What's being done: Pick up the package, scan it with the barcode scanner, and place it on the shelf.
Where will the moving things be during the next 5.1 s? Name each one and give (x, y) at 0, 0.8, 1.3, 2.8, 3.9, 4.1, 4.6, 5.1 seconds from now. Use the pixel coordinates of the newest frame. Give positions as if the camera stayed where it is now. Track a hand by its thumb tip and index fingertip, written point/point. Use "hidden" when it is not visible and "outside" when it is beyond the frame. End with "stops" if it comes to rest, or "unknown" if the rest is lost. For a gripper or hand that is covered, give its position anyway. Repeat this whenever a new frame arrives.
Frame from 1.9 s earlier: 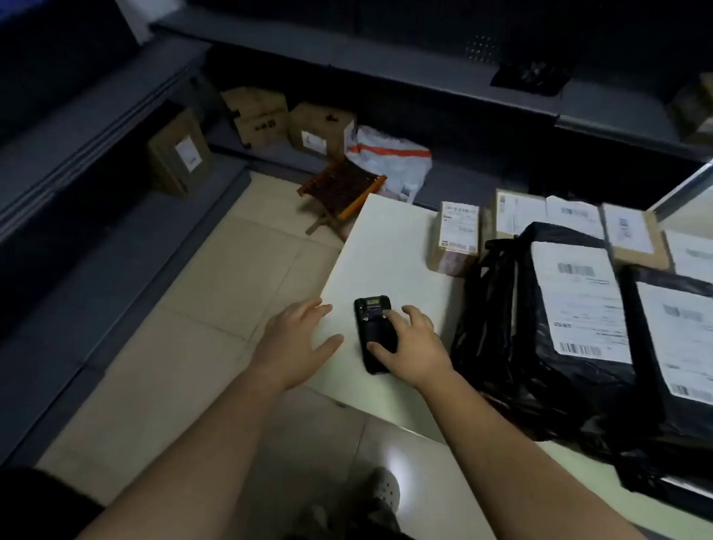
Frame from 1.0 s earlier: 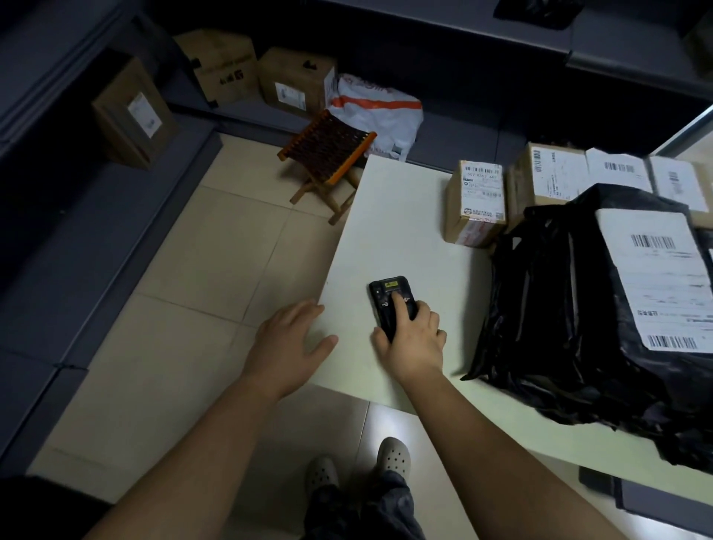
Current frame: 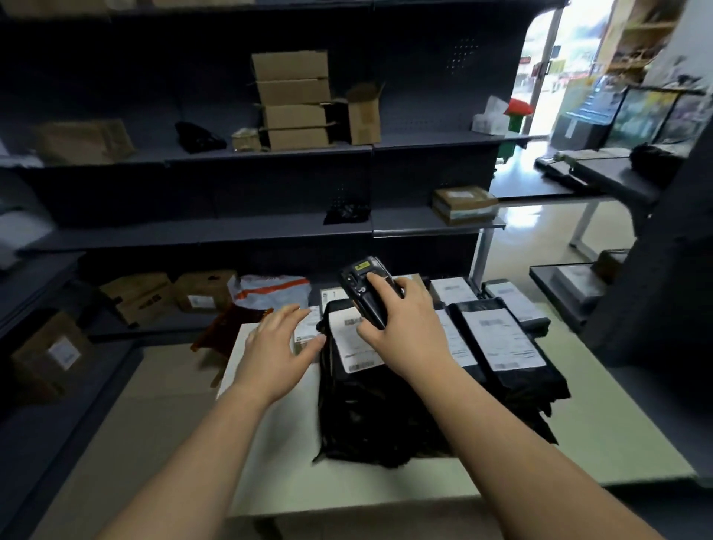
black handheld barcode scanner: (371, 291) (464, 316) (496, 301) (572, 216) outside outside outside outside
black plastic package with white label: (356, 347) (363, 338) (371, 308) (376, 162) outside outside outside outside
left hand: (320, 334)/(308, 307) (396, 350)/(364, 333) (403, 335)/(373, 309) (400, 223)/(377, 182) outside outside outside outside
right hand: (361, 317)/(372, 270) (465, 334)/(460, 296) (498, 321)/(486, 279) (583, 240)/(550, 190) outside outside outside outside

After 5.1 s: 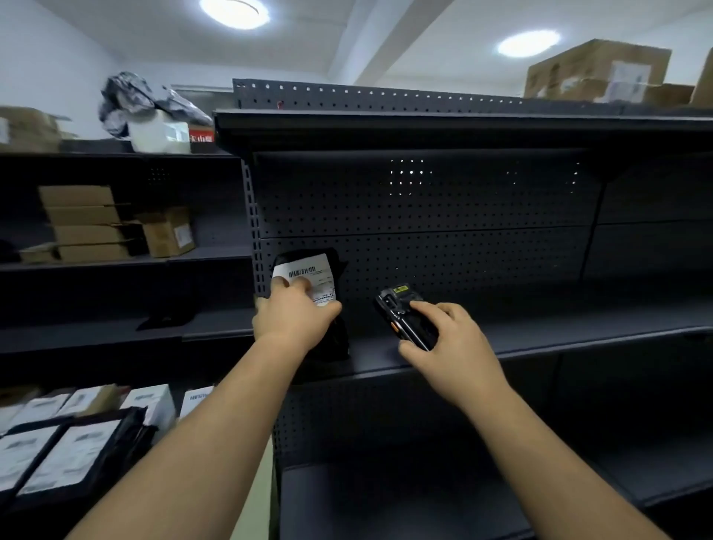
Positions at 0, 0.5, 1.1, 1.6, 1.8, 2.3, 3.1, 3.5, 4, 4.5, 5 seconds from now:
black handheld barcode scanner: (409, 318) (419, 305) (421, 310) (301, 349) (135, 428) outside outside outside outside outside outside
black plastic package with white label: (309, 295) (307, 329) (308, 321) (327, 309) stops
left hand: (336, 301)/(310, 287) (343, 313)/(311, 313) (354, 315)/(320, 309) (230, 362)/(208, 328) (32, 470)/(22, 420) outside outside outside outside outside outside
right hand: (403, 339)/(414, 296) (419, 322)/(418, 287) (423, 328)/(417, 295) (298, 381)/(304, 327) (116, 472)/(144, 398) outside outside outside outside outside outside

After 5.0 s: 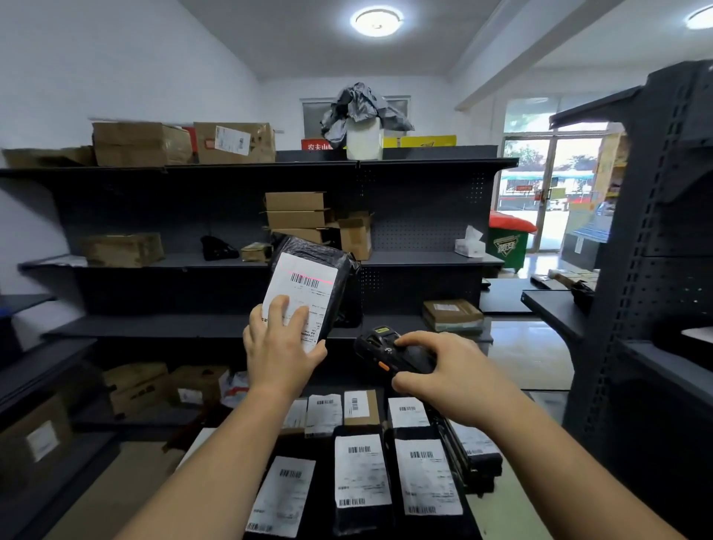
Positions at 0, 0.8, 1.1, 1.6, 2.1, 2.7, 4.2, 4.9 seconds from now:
black handheld barcode scanner: (394, 354) (403, 356) (400, 373) (526, 420) hidden hidden outside outside
black plastic package with white label: (305, 298) (309, 297) (300, 312) (393, 341) outside hidden outside outside
left hand: (321, 346)/(302, 316) (322, 351)/(307, 320) (314, 370)/(297, 338) (409, 404)/(387, 360) outside unknown
right hand: (391, 376)/(391, 336) (407, 377)/(398, 340) (408, 398)/(397, 357) (520, 464)/(526, 394) unknown

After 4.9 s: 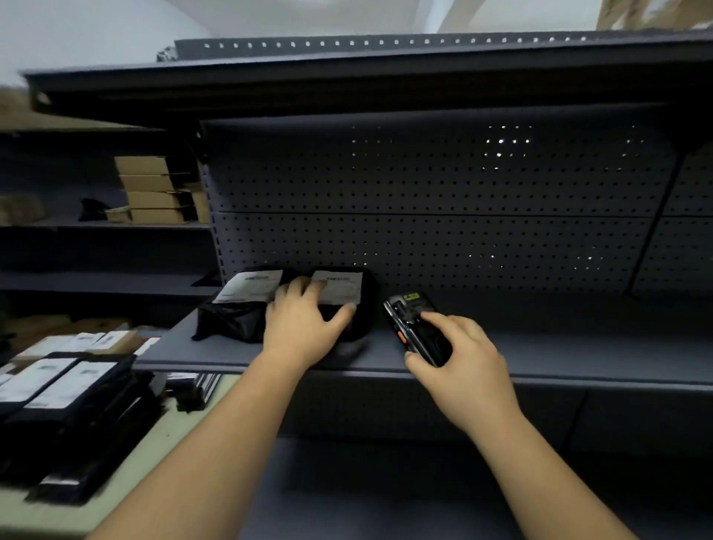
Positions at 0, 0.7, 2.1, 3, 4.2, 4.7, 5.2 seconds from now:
black handheld barcode scanner: (418, 328) outside outside outside outside outside outside
left hand: (351, 302)/(324, 280) outside outside outside outside outside outside
right hand: (410, 354)/(421, 311) outside outside/(5, 365) outside outside outside outside

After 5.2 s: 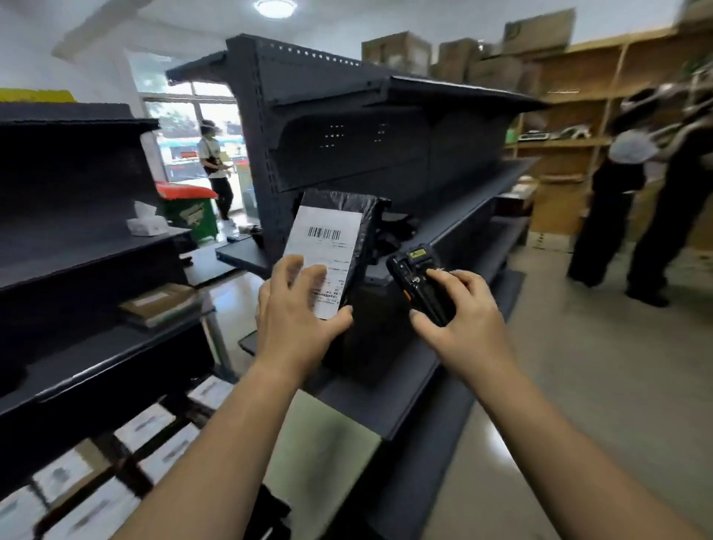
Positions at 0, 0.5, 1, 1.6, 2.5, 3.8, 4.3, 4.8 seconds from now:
black handheld barcode scanner: (422, 286) (708, 284) (635, 240) (558, 203) (475, 192) (475, 189) (505, 238) (487, 396)
black plastic package with white label: (329, 258) (604, 254) (568, 223) (519, 189) (432, 203) (420, 205) (420, 205) hidden
left hand: (351, 311)/(325, 275) (616, 294)/(596, 262) (579, 246)/(563, 226) (532, 205)/(518, 192) (448, 197)/(429, 198) (465, 192)/(447, 186) (522, 254)/(498, 250) (549, 450)/(527, 474)
right hand: (413, 313)/(430, 273) (697, 306)/outside (629, 253)/(641, 232) (557, 213)/(558, 199) (479, 199)/(471, 187) (480, 197)/(471, 184) (518, 251)/(495, 232) (514, 410)/(467, 391)

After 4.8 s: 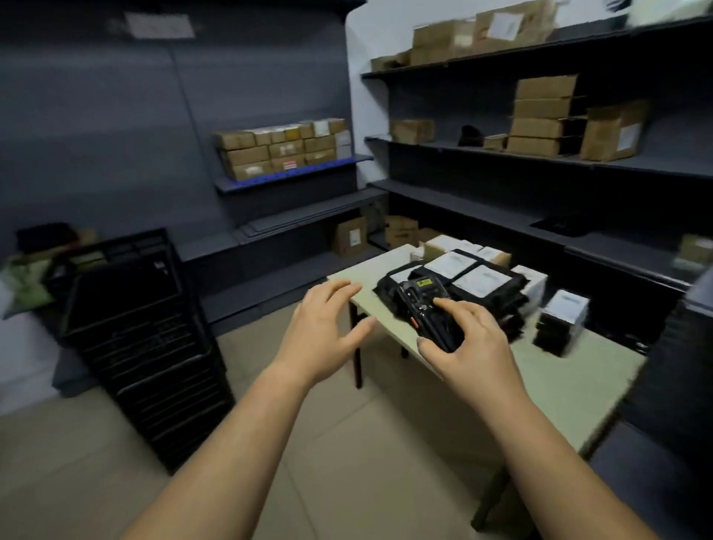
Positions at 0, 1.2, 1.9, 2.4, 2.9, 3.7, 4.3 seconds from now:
black handheld barcode scanner: (430, 315) (429, 254) (440, 248) (432, 248) (433, 204) (425, 156) (432, 157)
black plastic package with white label: (399, 281) (399, 281) (407, 271) (404, 268) (410, 193) (417, 136) (429, 128)
left hand: (372, 315)/(359, 282) (400, 253)/(403, 244) (405, 287)/(407, 277) (402, 282)/(405, 273) (412, 214)/(413, 200) (420, 167)/(418, 151) (431, 161)/(430, 143)
right hand: (421, 342)/(434, 299) (420, 262)/(436, 251) (429, 254)/(445, 245) (421, 255)/(438, 245) (422, 213)/(438, 200) (417, 165)/(429, 150) (423, 165)/(438, 149)

